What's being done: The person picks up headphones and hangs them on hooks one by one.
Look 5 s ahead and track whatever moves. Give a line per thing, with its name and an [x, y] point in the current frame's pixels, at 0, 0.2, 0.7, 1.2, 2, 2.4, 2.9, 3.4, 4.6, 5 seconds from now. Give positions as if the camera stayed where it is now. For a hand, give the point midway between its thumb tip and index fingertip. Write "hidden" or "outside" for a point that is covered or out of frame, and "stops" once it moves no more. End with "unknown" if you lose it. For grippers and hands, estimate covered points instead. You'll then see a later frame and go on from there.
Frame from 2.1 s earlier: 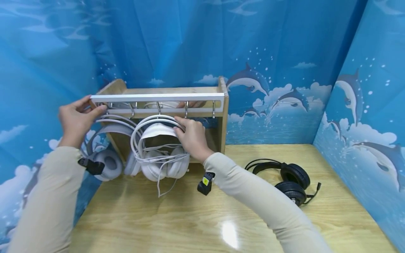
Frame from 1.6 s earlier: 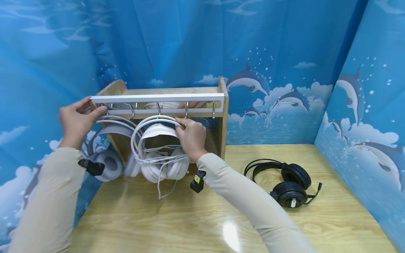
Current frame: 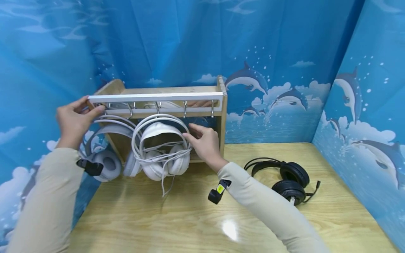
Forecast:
black headset with microphone: [283, 178] [283, 178] [283, 178] [283, 178] [283, 178] [283, 178] [283, 179] [281, 178] [275, 174] [268, 173]
right hand: [185, 129] [191, 134] [213, 148] [235, 162] [245, 176] [244, 179] [245, 183] [247, 182] [253, 166] [258, 157]

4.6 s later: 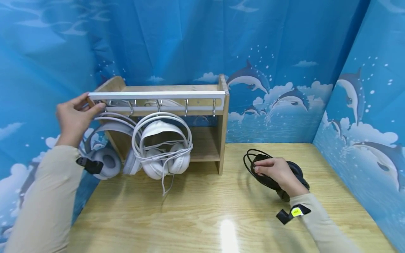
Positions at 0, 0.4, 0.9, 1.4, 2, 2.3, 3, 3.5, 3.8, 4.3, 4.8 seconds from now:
black headset with microphone: [276, 175] [270, 174] [268, 169] [259, 163] [259, 167] [259, 166] [258, 166] [259, 165] [260, 165] [258, 165] [250, 166]
right hand: [253, 166] [259, 157] [263, 148] [275, 145] [279, 152] [277, 152] [272, 155] [277, 157] [278, 157] [278, 156] [274, 154]

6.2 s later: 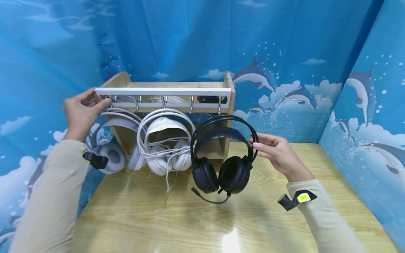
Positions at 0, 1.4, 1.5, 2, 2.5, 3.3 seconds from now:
black headset with microphone: [223, 157] [217, 148] stops
right hand: [252, 139] [243, 130] [242, 129] [242, 129] [243, 128] [247, 132]

